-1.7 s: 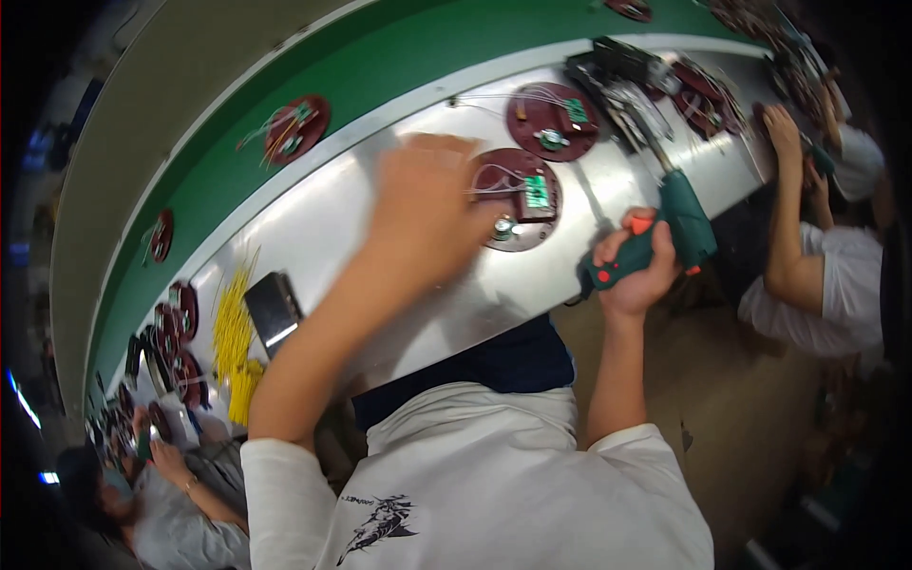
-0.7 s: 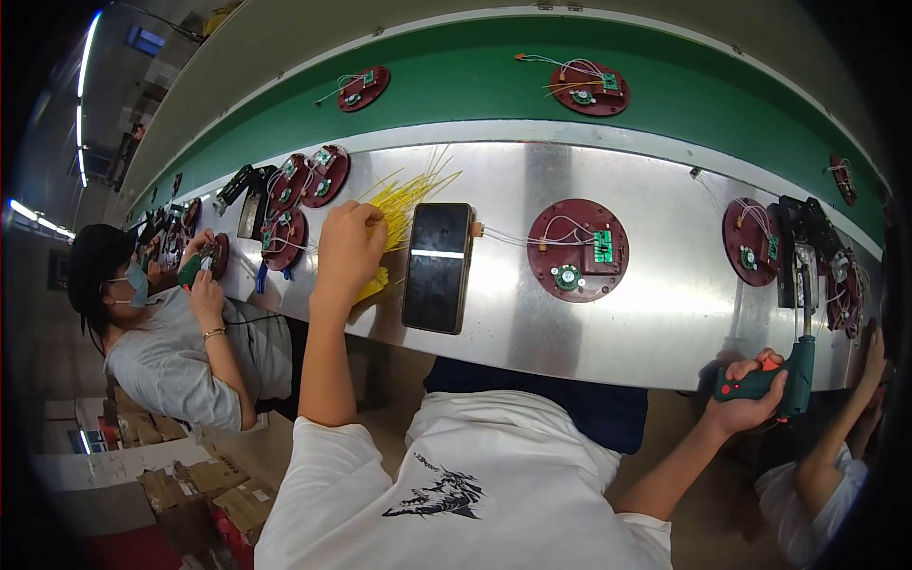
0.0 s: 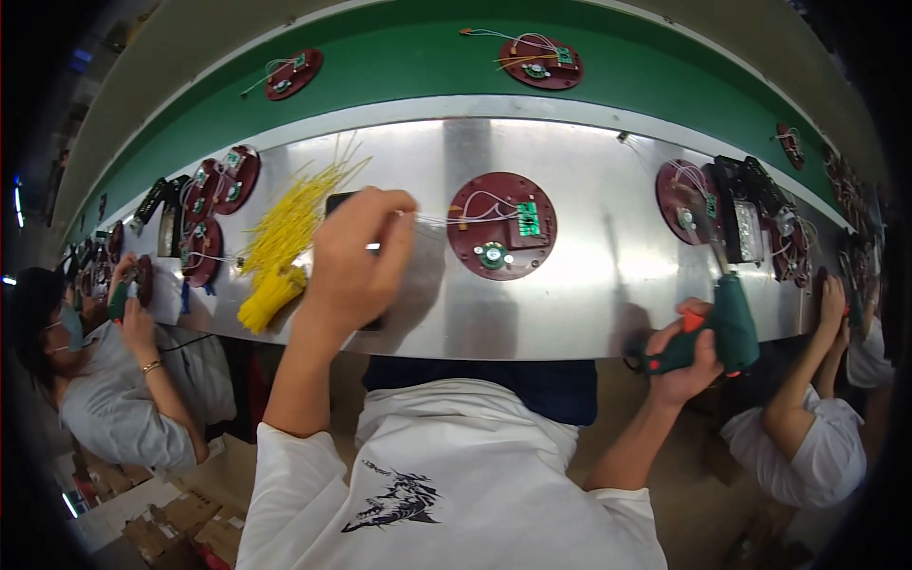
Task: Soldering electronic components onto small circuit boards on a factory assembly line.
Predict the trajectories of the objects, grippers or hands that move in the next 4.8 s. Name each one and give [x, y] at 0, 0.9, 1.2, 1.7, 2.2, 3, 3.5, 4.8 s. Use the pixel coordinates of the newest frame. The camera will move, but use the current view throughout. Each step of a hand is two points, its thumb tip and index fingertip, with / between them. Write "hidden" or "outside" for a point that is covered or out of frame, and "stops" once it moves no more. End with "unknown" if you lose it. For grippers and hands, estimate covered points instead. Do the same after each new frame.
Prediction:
green soldering gun: [731, 321] [648, 308] [652, 304] [681, 301] [679, 300] [653, 320] [643, 317] [735, 303]
pair of thin yellow wires: [425, 217] [494, 218] [491, 219] [494, 219] [485, 220] [503, 219] [500, 223] [521, 219]
left hand: [408, 217]/[405, 208] [497, 234]/[493, 230] [498, 234]/[493, 230] [498, 236]/[493, 229] [483, 234]/[484, 224] [501, 234]/[505, 224] [501, 234]/[504, 225] [492, 240]/[503, 224]
right hand: [709, 334]/[697, 302] [622, 341]/[617, 300] [629, 336]/[625, 293] [659, 325]/[652, 282] [657, 325]/[651, 283] [627, 352]/[629, 302] [618, 348]/[617, 306] [725, 314]/[700, 296]

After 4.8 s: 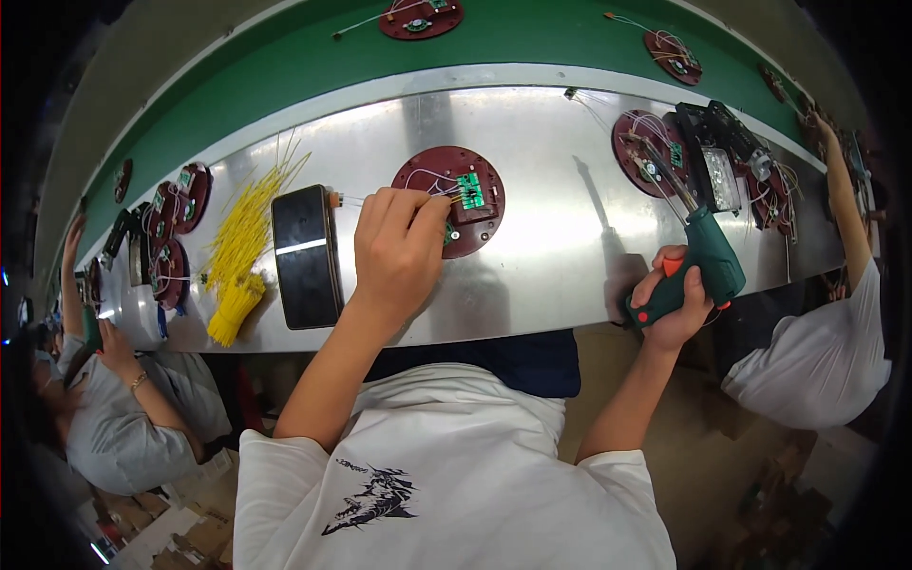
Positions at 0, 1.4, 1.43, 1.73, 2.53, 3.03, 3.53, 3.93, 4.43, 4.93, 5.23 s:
green soldering gun: [710, 256] [730, 261] [730, 261] [726, 259] [720, 256] [615, 285] [561, 303] [564, 301] [583, 296] [595, 288] [600, 288]
maroon disc with circuit boards: [422, 17] [473, 170] [460, 177] [417, 207] stops
pair of thin yellow wires: [446, 195] [290, 38] [290, 38] [290, 38] [290, 38] [290, 38] hidden hidden hidden hidden hidden
pair of thin yellow wires: hidden hidden hidden hidden [222, 210] [412, 208] [416, 210] [414, 209] [414, 209] [414, 207] [404, 211]
left hand: [437, 220]/[445, 202] [476, 187]/[496, 146] [467, 202]/[485, 159] [280, 223]/[263, 200] [230, 222]/[228, 213] [398, 227]/[403, 213] [400, 232]/[404, 213] [401, 230]/[403, 210] [401, 231]/[402, 210] [400, 232]/[400, 209] [393, 228]/[393, 208]
right hand: [700, 269]/[671, 253] [720, 270]/[693, 254] [719, 268]/[692, 253] [715, 265]/[687, 248] [708, 265]/[683, 251] [591, 306]/[583, 275] [540, 332]/[530, 299] [534, 333]/[527, 298] [550, 327]/[541, 292] [563, 318]/[555, 285] [570, 314]/[563, 280]

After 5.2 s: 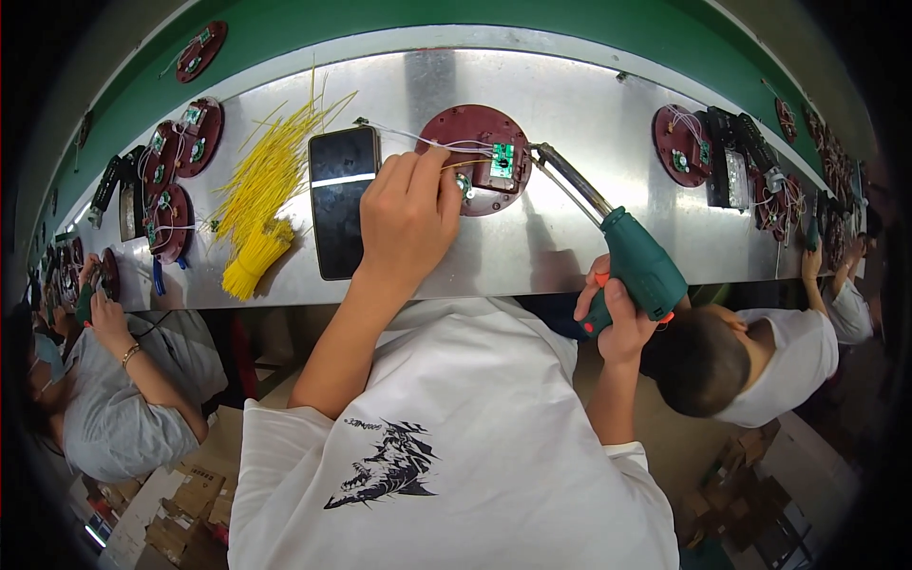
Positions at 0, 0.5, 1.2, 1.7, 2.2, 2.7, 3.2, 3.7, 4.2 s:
green soldering gun: [640, 261] [637, 269] [607, 278] [610, 272] [644, 269] [693, 241] [700, 237] [699, 238] [693, 245]
pair of thin yellow wires: [459, 162] [427, 165] [481, 164] [481, 164] [480, 163] [481, 163] [505, 162] [497, 162] outside
left hand: [444, 178]/[449, 159] [385, 160]/[390, 132] [463, 182]/[472, 171] [465, 182]/[473, 167] [464, 181]/[472, 166] [465, 183]/[474, 169] [481, 188]/[478, 178] [471, 187]/[469, 169] [427, 153]/[421, 117]
right hand: [613, 280]/[607, 248] [605, 292]/[602, 253] [580, 300]/[578, 264] [581, 296]/[577, 260] [610, 289]/[608, 248] [675, 254]/[650, 229] [694, 250]/[661, 230] [691, 250]/[660, 229] [681, 255]/[654, 231]

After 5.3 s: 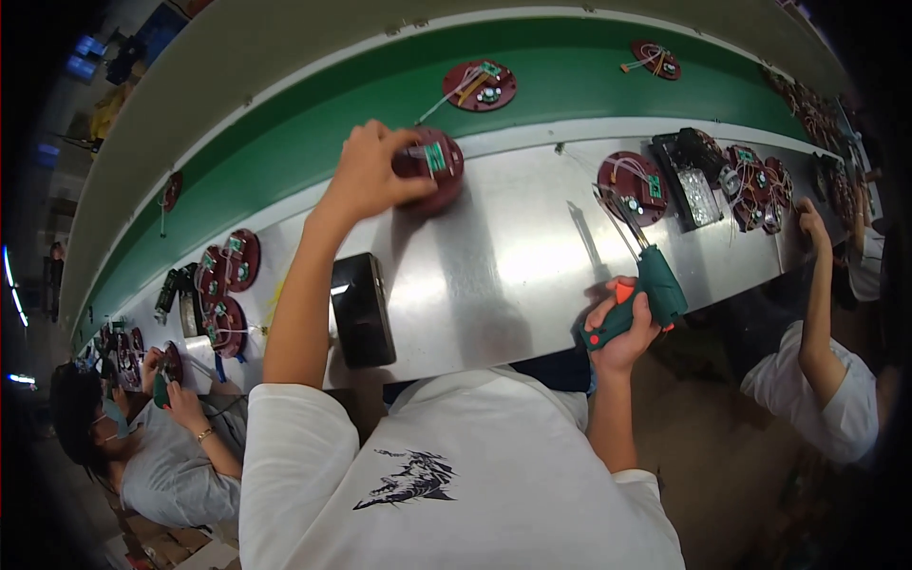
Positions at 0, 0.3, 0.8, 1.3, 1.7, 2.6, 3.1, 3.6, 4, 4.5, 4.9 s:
green soldering gun: [657, 284] [651, 289] [571, 330] [558, 323] [564, 315] [624, 300] [630, 300] [633, 306] [610, 315] [597, 320] [585, 327]
maroon disc with circuit boards: [423, 170] [441, 248] stops
thin yellow wire: hidden hidden [451, 251] [450, 251] [450, 251] [455, 249] [426, 257] [426, 257] [426, 257] [426, 257] hidden
thin yellow wire: hidden hidden hidden hidden hidden hidden hidden [307, 279] [336, 257] [412, 241] [444, 246]
left hand: [425, 185]/[415, 138] [441, 259]/[438, 218] [436, 263]/[437, 254] [436, 262]/[436, 254] [434, 262]/[436, 255] [439, 263]/[440, 255] [312, 283]/[311, 278] [308, 285]/[303, 279] [329, 267]/[330, 257] [402, 260]/[403, 241] [427, 269]/[437, 252]
right hand: [645, 295]/[624, 281] [633, 303]/[614, 283] [541, 355]/[544, 334] [539, 347]/[532, 325] [542, 343]/[533, 314] [602, 317]/[592, 300] [612, 318]/[600, 302] [612, 324]/[599, 307] [585, 338]/[578, 306] [573, 347]/[565, 311] [560, 353]/[553, 311]

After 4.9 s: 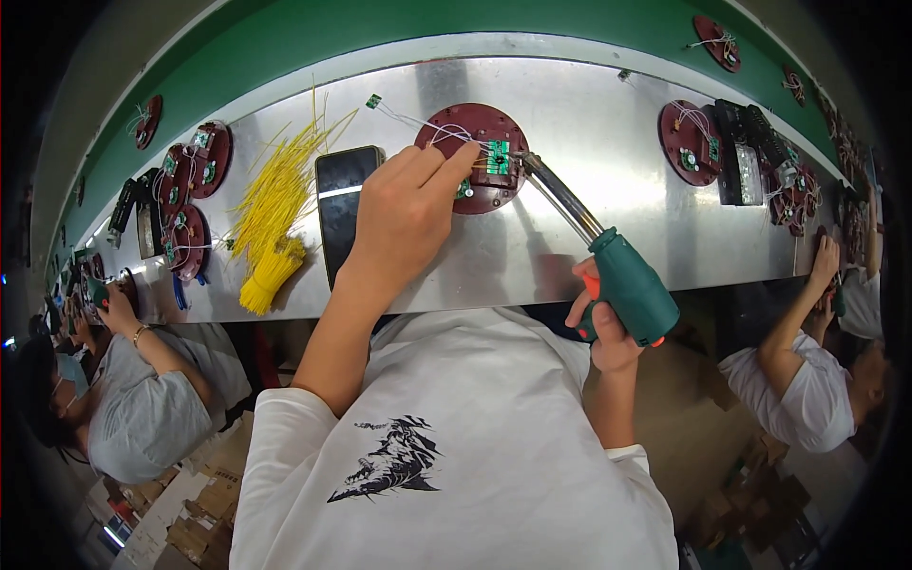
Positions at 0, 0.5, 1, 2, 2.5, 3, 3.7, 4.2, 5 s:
green soldering gun: [631, 284] [603, 275] [601, 269] [643, 268] [669, 275] [708, 331] [706, 325] [715, 233] [707, 222]
maroon disc with circuit boards: [470, 158] [470, 158] [470, 158] [470, 158] [479, 159] outside stops
maroon disc with circuit boards: [690, 142] [690, 142] [690, 142] [690, 142] [690, 142] [690, 142] [519, 154] [487, 180] [487, 180]
left hand: [450, 177]/[468, 158] [459, 178]/[462, 172] [458, 177]/[462, 171] [455, 177]/[462, 167] [480, 191]/[499, 143] [651, 98]/[685, 45] [515, 177]/[515, 114] [271, 205]/[260, 191] [263, 173]/[266, 164]
right hand: [600, 308]/[595, 256] [578, 296]/[572, 265] [573, 293]/[568, 260] [615, 283]/[609, 250] [648, 281]/[637, 253] [695, 328]/[690, 308] [693, 323]/[687, 296] [696, 246]/[681, 219] [691, 236]/[670, 221]

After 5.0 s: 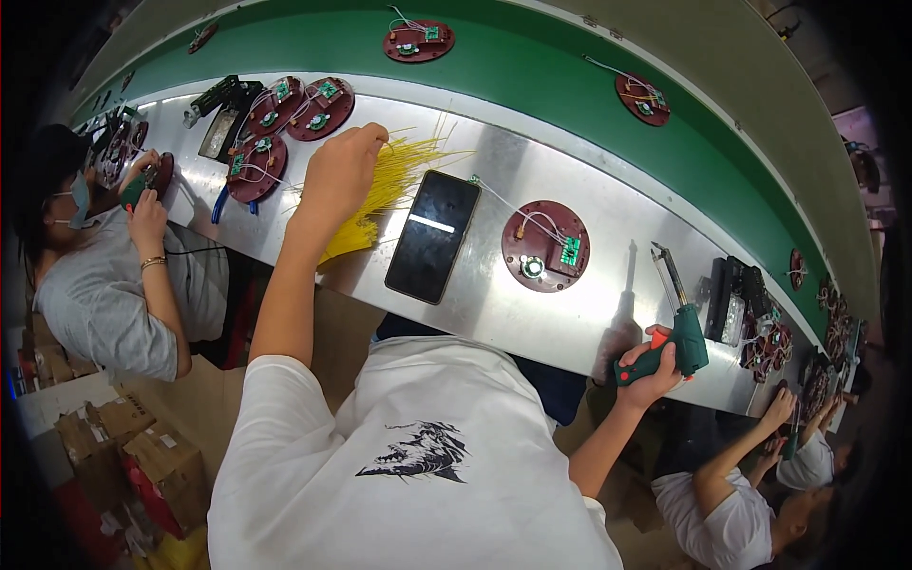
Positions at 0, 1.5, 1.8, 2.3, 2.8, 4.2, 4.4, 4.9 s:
green soldering gun: [688, 338] [684, 340] [686, 345] [635, 358] [626, 353] [649, 356] [653, 362] [631, 361]
pair of thin yellow wires: [388, 138] [389, 141] [395, 126] [554, 243] [554, 247] [553, 246] [538, 245] [556, 247]
left hand: [376, 148]/[380, 142] [381, 142]/[384, 140] [385, 126]/[387, 121] [537, 251]/[546, 245] [540, 253]/[546, 249] [537, 254]/[547, 245] [529, 239]/[543, 225] [539, 252]/[554, 243]
right hand: [673, 345]/[660, 331] [668, 346]/[659, 329] [669, 352]/[659, 333] [610, 369]/[618, 338] [599, 368]/[606, 338] [619, 364]/[624, 341] [621, 367]/[628, 343] [603, 373]/[612, 343]

